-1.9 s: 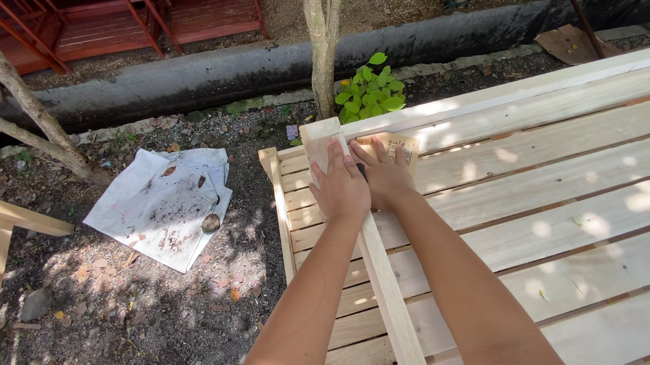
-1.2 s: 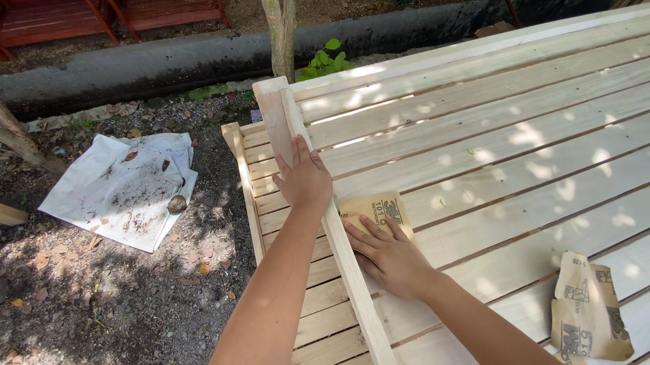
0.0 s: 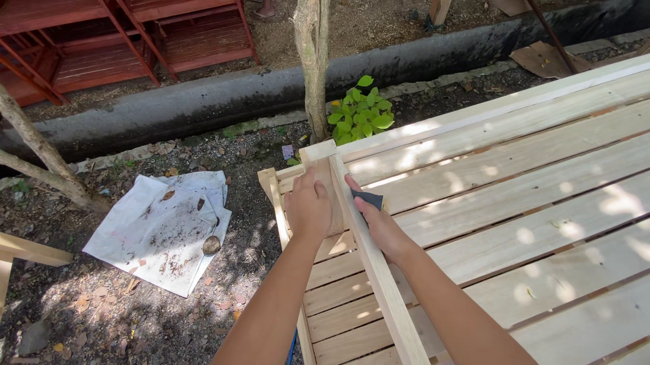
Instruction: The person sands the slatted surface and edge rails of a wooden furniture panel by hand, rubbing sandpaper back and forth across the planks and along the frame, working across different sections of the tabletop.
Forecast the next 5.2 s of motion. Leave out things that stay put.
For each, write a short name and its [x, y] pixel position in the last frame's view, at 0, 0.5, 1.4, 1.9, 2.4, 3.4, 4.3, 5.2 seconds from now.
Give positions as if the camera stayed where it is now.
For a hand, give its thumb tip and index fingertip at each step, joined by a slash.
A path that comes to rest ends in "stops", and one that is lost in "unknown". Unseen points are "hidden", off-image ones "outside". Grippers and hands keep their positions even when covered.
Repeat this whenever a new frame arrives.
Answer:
folded tan and black sandpaper sheet: [370, 202] [374, 201] [368, 213] [377, 220] [440, 355] [431, 333] hidden [476, 287]
left hand: [319, 182]/[312, 167] [315, 175]/[312, 162] [315, 175]/[313, 165] [335, 188]/[334, 179] [382, 254]/[380, 240] [344, 262]/[344, 250] [340, 145]/[347, 128] [449, 191]/[476, 185]
right hand: [356, 190]/[348, 171] [361, 206]/[357, 210] [350, 215]/[347, 179] [356, 232]/[355, 195] outside/[417, 338] [403, 339]/[404, 286] [433, 212]/[450, 172] [446, 259]/[488, 242]

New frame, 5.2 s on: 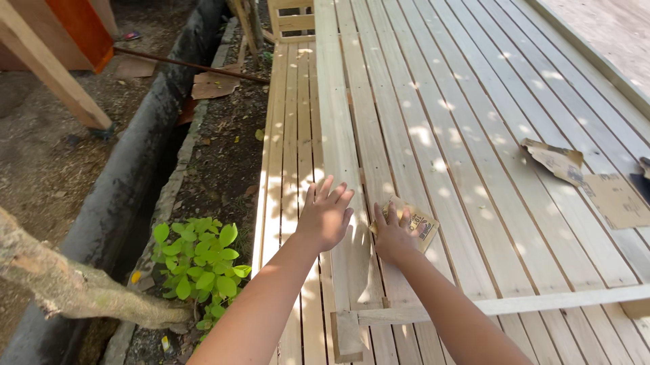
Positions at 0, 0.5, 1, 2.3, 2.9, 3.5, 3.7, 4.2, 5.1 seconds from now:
folded tan and black sandpaper sheet: [410, 225] [440, 288] [461, 290] [511, 326] [499, 307] [511, 342] [537, 349] [530, 346] [514, 327]
left hand: [349, 211]/[349, 192] [365, 247]/[372, 227] [396, 259]/[402, 241] [464, 272]/[485, 254] [463, 265]/[483, 248] [477, 284]/[502, 266] [496, 292]/[523, 276] [506, 289]/[533, 278] [527, 319]/[551, 314]
right hand: [385, 236]/[380, 203] [400, 276]/[417, 254] [420, 269]/[444, 255] [471, 295]/[492, 287] [470, 280]/[492, 273] [468, 317]/[503, 326] [502, 323]/[530, 325] [491, 317]/[525, 322] [585, 349]/[533, 307]

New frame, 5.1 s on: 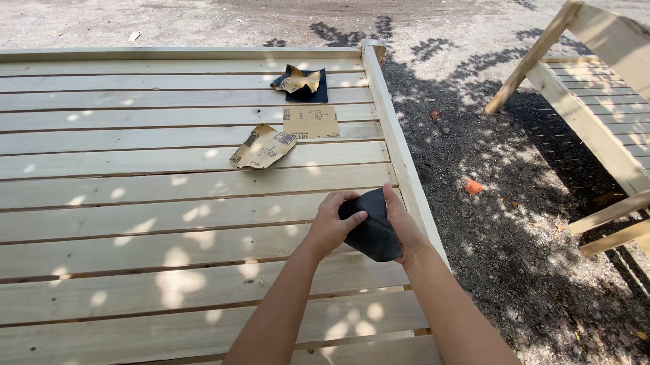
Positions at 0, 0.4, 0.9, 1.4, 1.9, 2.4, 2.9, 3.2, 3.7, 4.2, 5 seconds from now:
folded tan and black sandpaper sheet: [372, 225] [378, 204] [387, 205] [382, 198] [377, 167] [384, 202] [391, 194] [398, 228] [403, 222] [401, 211] [391, 180]
left hand: [366, 214]/[360, 196] [358, 211]/[346, 193] [328, 222]/[319, 200] [332, 205]/[322, 184] stops
right hand: [389, 187]/[356, 206] [375, 231]/[384, 192] [359, 210]/[357, 191] [353, 204]/[356, 191] [358, 176]/[374, 152] [353, 215]/[362, 188] [357, 194]/[365, 172] [360, 216]/[372, 192] [375, 212]/[388, 189] [378, 205]/[389, 183] [370, 182]/[374, 164]

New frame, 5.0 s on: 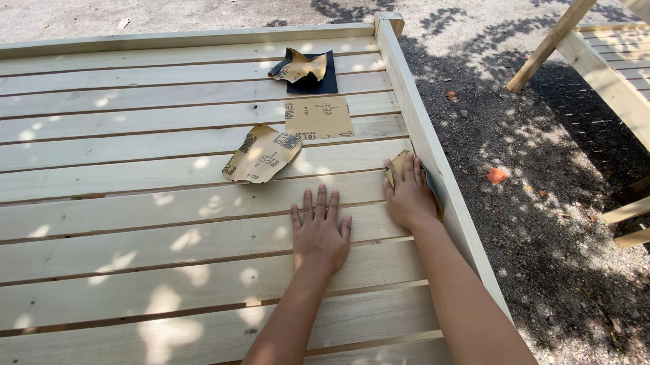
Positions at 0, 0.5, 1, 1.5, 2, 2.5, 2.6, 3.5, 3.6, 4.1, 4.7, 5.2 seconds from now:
folded tan and black sandpaper sheet: [410, 178] [424, 222] [426, 171] [482, 235] [425, 175] [469, 234] [470, 236] [468, 238] [479, 263] outside outside [498, 343]
left hand: [348, 217]/[334, 190] [348, 218]/[334, 190] [346, 215]/[333, 189] [350, 217]/[333, 190] [365, 208]/[349, 180] [365, 207]/[349, 178] [365, 207]/[348, 178] [362, 218]/[344, 190] [367, 232]/[348, 203] [387, 296]/[368, 259] [364, 276]/[343, 242] [361, 266]/[343, 233]
right hand: [386, 181]/[390, 159] [392, 219]/[404, 191] [422, 190]/[432, 150] [441, 244]/[445, 200] [413, 184]/[416, 154] [437, 253]/[433, 210] [443, 265]/[437, 223] [436, 257]/[437, 219] [447, 288]/[445, 244] outside outside/[476, 352] [455, 343]/[443, 291]

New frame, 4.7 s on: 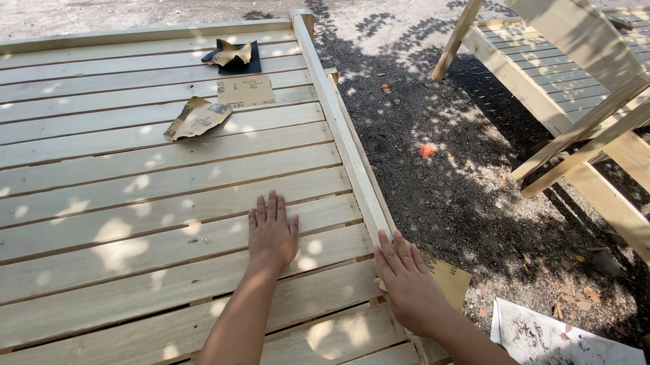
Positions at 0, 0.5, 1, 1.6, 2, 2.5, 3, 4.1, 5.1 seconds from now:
folded tan and black sandpaper sheet: [429, 279] [393, 242] [361, 177] [343, 113] [340, 97] [330, 133] [344, 173] [333, 133] [337, 146]
left hand: [296, 215]/[278, 192] [294, 208]/[278, 186] [273, 181]/[256, 163] [267, 150]/[250, 132] [269, 145]/[253, 128] stops
right hand: [378, 285]/[376, 248] [365, 249]/[353, 213] [353, 188]/[351, 158] [334, 121]/[326, 94] [314, 111]/[312, 93] [302, 131]/[313, 114] [314, 178]/[323, 155] [310, 133]/[318, 114] [312, 147]/[314, 130]

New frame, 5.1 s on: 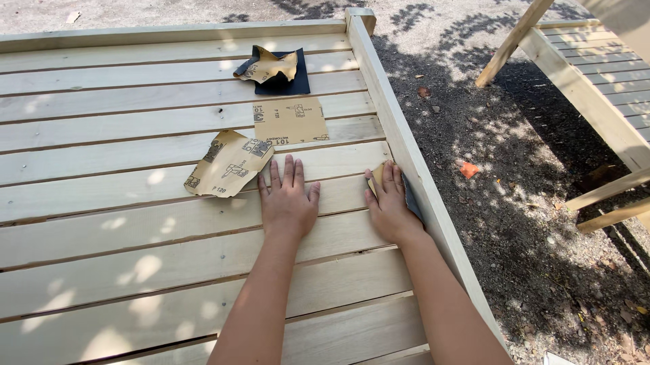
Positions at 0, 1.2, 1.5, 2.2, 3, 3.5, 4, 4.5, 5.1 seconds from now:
folded tan and black sandpaper sheet: [396, 190] [417, 257] [391, 186] [421, 270] [443, 328] [439, 315] [434, 304] [425, 295] [438, 333]
left hand: [316, 183]/[296, 159] [320, 206]/[296, 178] [321, 203]/[297, 176] [338, 266]/[314, 233] [343, 327]/[322, 285] [342, 322]/[323, 282] [339, 322]/[320, 281] [334, 319]/[315, 279] [333, 318]/[315, 279]
right hand: [364, 189]/[366, 165] [382, 263]/[393, 228] [356, 180]/[372, 151] [390, 282]/[401, 247] [406, 334]/[417, 293] [407, 328]/[419, 289] [405, 325]/[417, 286] [396, 309]/[408, 274] [399, 330]/[407, 289]

